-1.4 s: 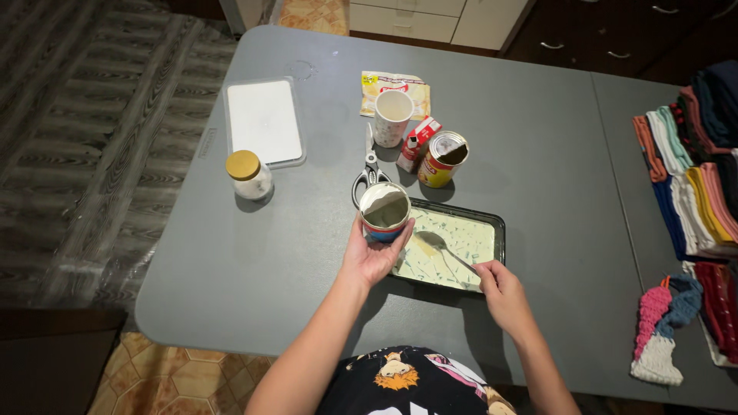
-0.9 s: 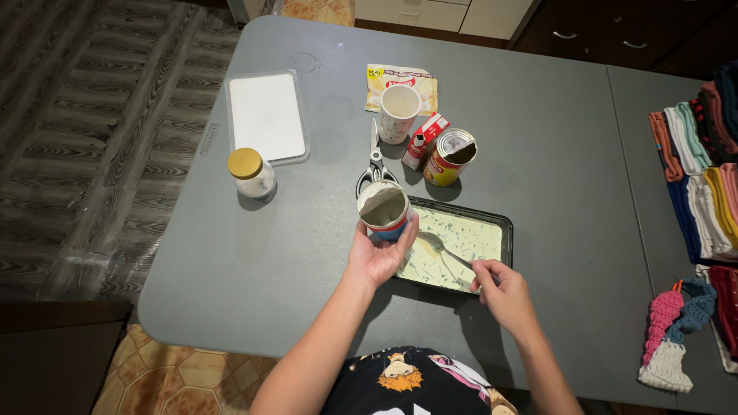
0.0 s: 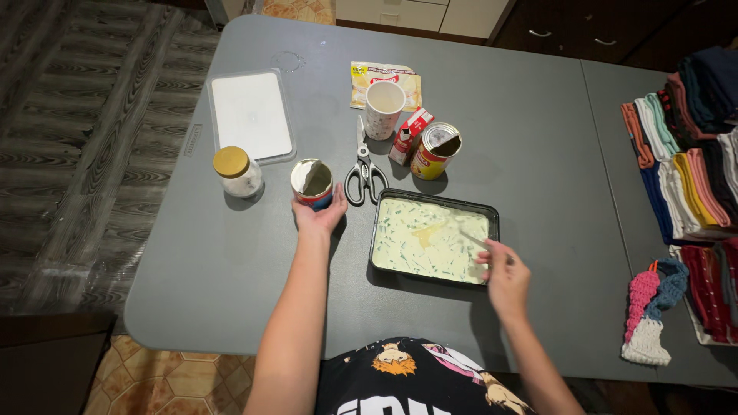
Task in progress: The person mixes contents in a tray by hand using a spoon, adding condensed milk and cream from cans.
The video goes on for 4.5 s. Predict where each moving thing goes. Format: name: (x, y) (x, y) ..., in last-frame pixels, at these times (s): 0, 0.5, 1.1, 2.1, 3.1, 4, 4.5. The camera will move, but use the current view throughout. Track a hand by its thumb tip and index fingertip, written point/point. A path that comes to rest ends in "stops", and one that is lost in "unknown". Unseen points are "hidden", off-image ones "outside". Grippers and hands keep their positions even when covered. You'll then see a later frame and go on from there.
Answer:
metal spoon: (474, 240) (434, 257) (481, 232) (447, 245) (436, 245) (488, 252) (483, 249)
left hand: (291, 196)/(328, 191) (354, 216)/(361, 213) (370, 221)/(377, 222) (355, 234)/(368, 229) (347, 228)/(365, 227) (344, 223)/(363, 224) (352, 216)/(347, 211)
right hand: (498, 246)/(486, 242) (473, 262)/(458, 260) (491, 245)/(491, 235) (486, 241)/(469, 243) (460, 254)/(447, 248) (496, 286)/(491, 269) (475, 267)/(474, 250)

